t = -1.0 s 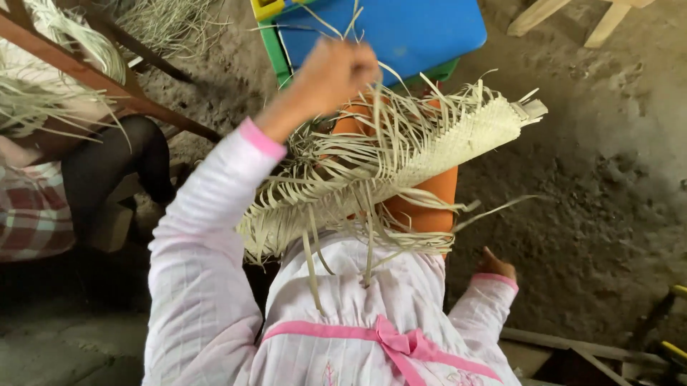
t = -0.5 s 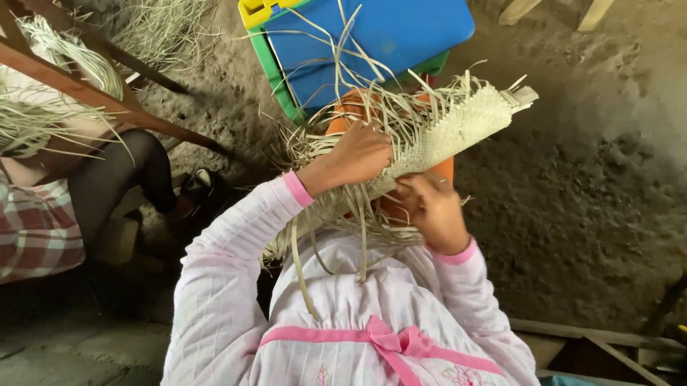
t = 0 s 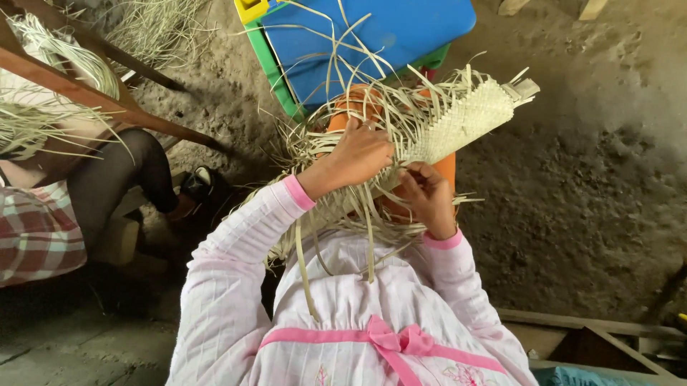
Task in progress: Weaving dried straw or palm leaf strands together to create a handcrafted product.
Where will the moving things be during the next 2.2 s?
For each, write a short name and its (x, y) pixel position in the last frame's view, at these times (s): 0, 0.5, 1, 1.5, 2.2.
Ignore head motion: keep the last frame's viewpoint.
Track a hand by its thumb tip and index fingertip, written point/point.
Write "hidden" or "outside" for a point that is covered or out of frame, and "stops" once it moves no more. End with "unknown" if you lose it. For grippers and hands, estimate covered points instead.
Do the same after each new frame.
left hand: (387, 163)/(375, 164) (394, 164)/(389, 168) (389, 162)/(386, 164) (390, 152)/(386, 155) (380, 153)/(371, 165)
right hand: (400, 174)/(402, 170) (384, 170)/(393, 154) (397, 166)/(408, 153) (393, 173)/(405, 154) (383, 178)/(383, 170)

